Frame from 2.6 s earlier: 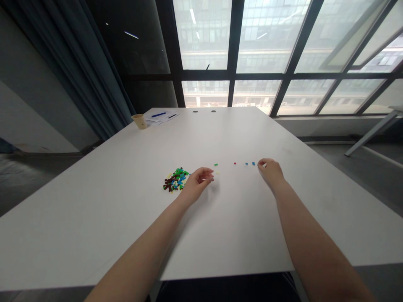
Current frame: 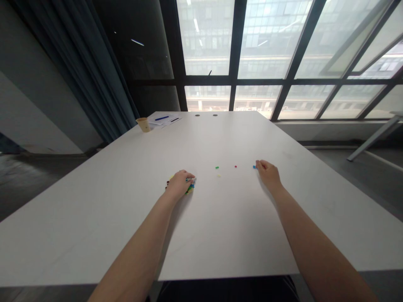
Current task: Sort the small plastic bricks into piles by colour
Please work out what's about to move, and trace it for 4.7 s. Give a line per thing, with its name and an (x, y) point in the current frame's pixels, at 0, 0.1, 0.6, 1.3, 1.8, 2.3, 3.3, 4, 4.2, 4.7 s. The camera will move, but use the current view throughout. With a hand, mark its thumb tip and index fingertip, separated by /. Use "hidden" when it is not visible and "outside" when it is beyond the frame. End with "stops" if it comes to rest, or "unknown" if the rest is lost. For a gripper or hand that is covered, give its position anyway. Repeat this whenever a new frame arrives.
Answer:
small blue brick: hidden hidden hidden (217, 181) (245, 166) (257, 169) hidden hidden hidden hidden
small blue brick: hidden hidden hidden hidden hidden hidden hidden (212, 179) (213, 181) (217, 189)
left hand: (192, 181)/(195, 180) (193, 180)/(197, 181) (195, 178)/(197, 179) (219, 182)/(217, 180) (208, 179)/(207, 177) (192, 181)/(196, 180) (192, 180)/(194, 182) (210, 177)/(212, 178) (213, 181)/(215, 181) (216, 186)/(221, 188)
right hand: (258, 161)/(256, 169) (252, 163)/(252, 172) (249, 165)/(250, 173) (223, 183)/(223, 182) (247, 167)/(246, 168) (257, 170)/(257, 171) (249, 166)/(248, 169) (235, 171)/(234, 175) (229, 179)/(226, 177) (221, 189)/(217, 185)

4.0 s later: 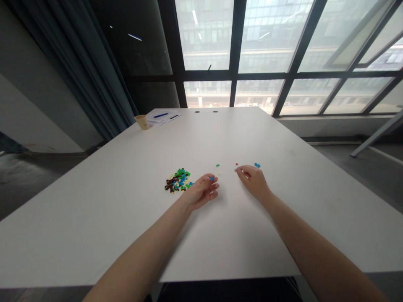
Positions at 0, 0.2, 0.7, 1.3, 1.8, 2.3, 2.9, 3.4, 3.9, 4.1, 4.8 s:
small blue brick: (213, 179) (214, 181) (218, 189) (261, 162) (262, 168) stops
small green brick: hidden hidden hidden hidden hidden hidden hidden hidden (213, 179) (213, 179) (220, 165)
left hand: (211, 177)/(213, 177) (214, 181)/(216, 180) (218, 187)/(223, 188) (199, 177)/(198, 177) (182, 182)/(184, 178) (181, 181)/(184, 179) (189, 177)/(191, 177) (207, 173)/(209, 175) (213, 180)/(213, 172) (213, 180)/(210, 165) (206, 174)/(200, 165)
right hand: (237, 170)/(236, 174) (231, 179)/(228, 177) (223, 190)/(219, 186) (261, 164)/(260, 162) (263, 166)/(264, 164) (256, 165)/(255, 164) (254, 167)/(252, 165) (253, 167)/(250, 166) (248, 168)/(245, 167) (236, 173)/(232, 170) (221, 167)/(218, 166)

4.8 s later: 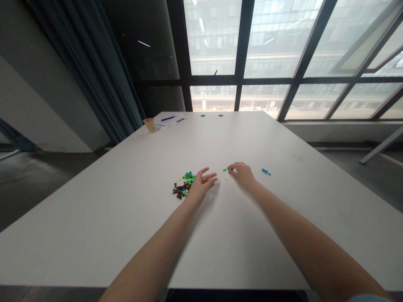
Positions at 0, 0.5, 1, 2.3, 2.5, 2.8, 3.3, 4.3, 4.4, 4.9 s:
small blue brick: hidden hidden hidden (228, 187) (229, 189) (230, 194) (273, 175) hidden hidden hidden
small blue brick: hidden hidden hidden hidden hidden hidden (203, 189) (204, 188) (204, 188) (213, 186)
left hand: (216, 179)/(210, 169) (209, 176)/(204, 167) (202, 192)/(205, 191) (231, 193)/(226, 187) (233, 195)/(228, 189) (234, 197)/(233, 193) (203, 184)/(205, 182) (201, 183)/(205, 184) (201, 184)/(204, 185) (212, 184)/(216, 185)
right hand: (230, 171)/(227, 171) (229, 172)/(226, 172) (231, 180)/(230, 184) (246, 177)/(241, 177) (239, 190)/(233, 184) (234, 196)/(229, 195) (274, 175)/(272, 174) (268, 170)/(264, 169) (267, 171)/(263, 170) (263, 171)/(259, 171)

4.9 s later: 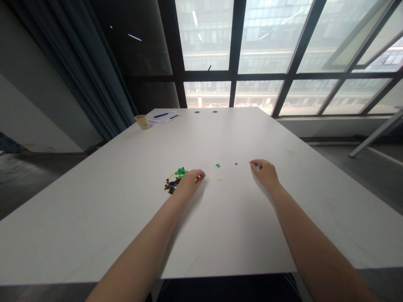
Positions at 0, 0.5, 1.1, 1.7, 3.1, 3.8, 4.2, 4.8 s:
small blue brick: (203, 180) (212, 176) (213, 176) (217, 182) (218, 186) (219, 186) (219, 185) (258, 168)
left hand: (203, 178)/(206, 179) (211, 178)/(211, 168) (212, 178)/(211, 168) (216, 183)/(216, 169) (218, 186)/(217, 171) (219, 185)/(218, 174) (219, 184)/(218, 175) (215, 180)/(215, 174)
right hand: (252, 164)/(249, 164) (242, 167)/(240, 168) (233, 172)/(229, 171) (220, 186)/(216, 183) (219, 186)/(217, 184) (220, 185)/(217, 183) (221, 184)/(217, 182) (259, 169)/(258, 168)

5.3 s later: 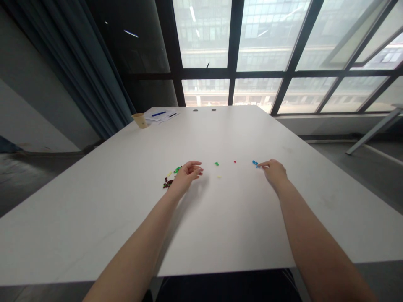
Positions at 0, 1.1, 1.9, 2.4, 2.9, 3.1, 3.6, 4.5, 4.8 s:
long blue brick: hidden hidden (211, 170) (215, 173) (218, 176) (219, 176) (219, 176) (265, 161) (265, 166)
left hand: (202, 169)/(201, 165) (184, 173)/(186, 170) (209, 173)/(209, 162) (212, 176)/(214, 166) (215, 180)/(217, 169) (215, 180)/(218, 169) (216, 180)/(218, 170) (197, 174)/(197, 167) (193, 181)/(196, 178)
right hand: (264, 166)/(259, 166) (261, 166)/(255, 164) (242, 169)/(236, 168) (234, 171)/(229, 171) (224, 180)/(222, 173) (223, 182)/(221, 176) (224, 180)/(220, 178) (267, 163)/(267, 162) (265, 166)/(266, 166)

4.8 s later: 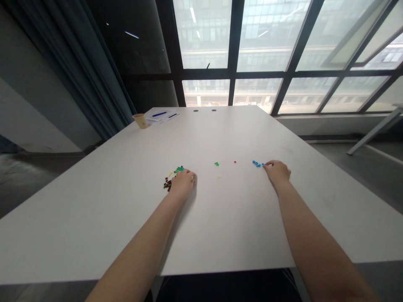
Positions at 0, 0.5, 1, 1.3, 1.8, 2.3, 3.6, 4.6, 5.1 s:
left hand: (193, 180)/(196, 177) (192, 178)/(193, 177) (191, 178)/(193, 178) (191, 178)/(193, 178) (193, 178)/(194, 180) (206, 171)/(207, 169) (213, 177)/(214, 175) (206, 171)/(205, 167) (204, 171)/(202, 166)
right hand: (264, 166)/(265, 165) (263, 166)/(263, 166) (258, 161)/(255, 160) (256, 161)/(253, 161) (253, 162)/(251, 161) (240, 166)/(238, 167) (224, 177)/(220, 174) (219, 178)/(216, 177) (221, 178)/(217, 177)

